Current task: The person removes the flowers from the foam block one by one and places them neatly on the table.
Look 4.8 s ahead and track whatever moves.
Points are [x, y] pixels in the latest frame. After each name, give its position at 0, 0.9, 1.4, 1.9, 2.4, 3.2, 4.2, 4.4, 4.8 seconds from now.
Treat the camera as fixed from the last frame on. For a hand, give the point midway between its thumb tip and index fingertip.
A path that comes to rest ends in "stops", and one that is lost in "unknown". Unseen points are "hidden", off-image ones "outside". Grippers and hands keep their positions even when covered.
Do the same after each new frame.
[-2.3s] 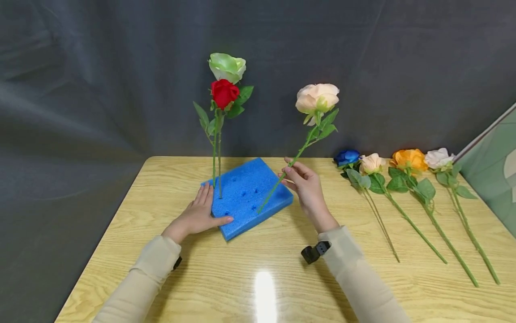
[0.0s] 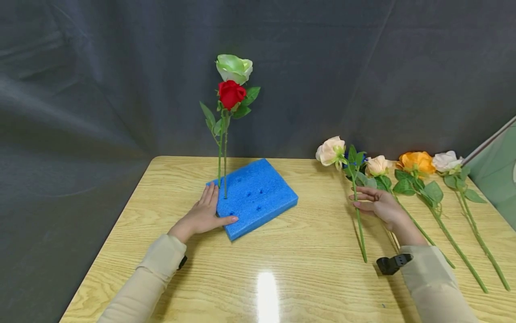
red rose: [227, 126] [227, 126] [227, 126] [227, 126] [227, 126] [227, 126] [215, 128] stops
pale green rose: [223, 114] [223, 114] [223, 114] [223, 114] [223, 114] [223, 114] [207, 117] [207, 117] [202, 118]
right hand: [361, 195] [362, 198] [361, 197] [360, 187] [343, 180] [301, 184] [275, 187] [271, 187] [262, 187]

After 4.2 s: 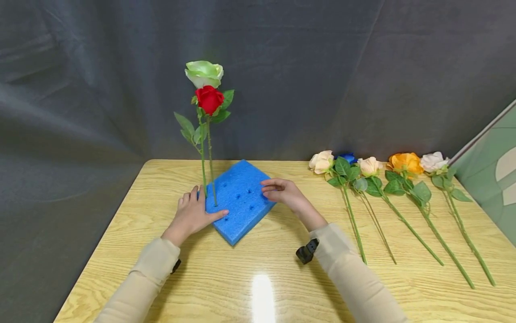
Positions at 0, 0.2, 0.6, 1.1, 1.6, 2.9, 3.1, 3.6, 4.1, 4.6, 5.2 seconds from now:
red rose: [209, 131] [209, 131] [208, 132] [207, 132] [207, 132] [228, 139] [231, 142] [243, 143] [245, 143] [261, 135] [264, 137]
right hand: [269, 188] [265, 189] [256, 189] [243, 186] [232, 186] [224, 193] [224, 194] [228, 191] [229, 190] [235, 180] [252, 179]

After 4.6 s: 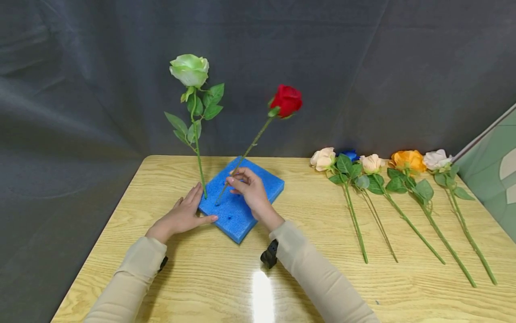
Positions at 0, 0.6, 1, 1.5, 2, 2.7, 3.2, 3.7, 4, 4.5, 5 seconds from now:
red rose: [261, 132] [265, 134] [266, 144] [287, 150] [299, 158] [312, 176] [316, 186] [314, 188] [312, 191] stops
right hand: [235, 178] [252, 177] [264, 181] [291, 188] [307, 194] [320, 207] [323, 213] [324, 213] [324, 213] [325, 207] [313, 198]

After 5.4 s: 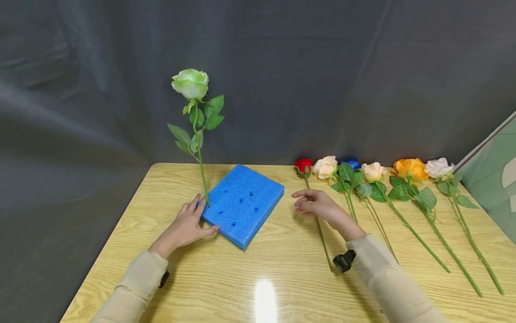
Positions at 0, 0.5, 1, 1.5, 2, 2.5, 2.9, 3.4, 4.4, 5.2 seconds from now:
pale green rose: [194, 127] [193, 127] [190, 128] [187, 131] [186, 131] [186, 131] [186, 131] [186, 131] [224, 128] [239, 128]
blue foam block: [243, 205] [243, 203] [243, 197] [242, 192] stops
left hand: [218, 211] [220, 211] [220, 208] [222, 208] [221, 208] [218, 206] [217, 207] [216, 210] [219, 208] [226, 202]
right hand: [301, 200] [286, 197] [274, 194] [259, 193] [242, 188] [230, 192] [224, 195] [222, 196] [223, 193] [228, 188]

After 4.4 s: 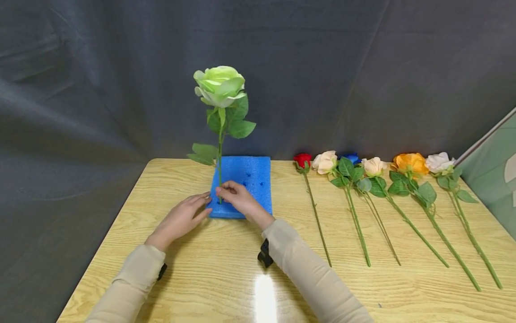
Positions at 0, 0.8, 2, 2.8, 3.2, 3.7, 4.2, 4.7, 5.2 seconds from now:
pale green rose: [222, 124] [236, 124] [241, 124] [242, 125] [246, 126] [254, 129] [262, 132] [267, 133] [293, 120]
left hand: [218, 205] [225, 199] [228, 199] unknown
right hand: [222, 190] [226, 185] [227, 181] [227, 180] [228, 180] [231, 181] [233, 181] [236, 181] [254, 167]

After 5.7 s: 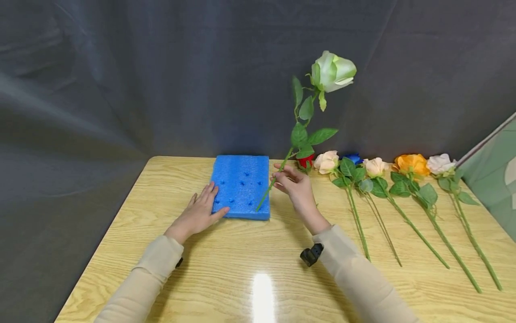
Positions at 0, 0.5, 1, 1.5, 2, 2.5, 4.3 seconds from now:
pale green rose: [307, 119] [321, 127] [309, 157] [305, 175] [298, 184] [295, 190] [289, 195]
right hand: [282, 170] [310, 177] [315, 195] [312, 207] [308, 216] [306, 219] unknown

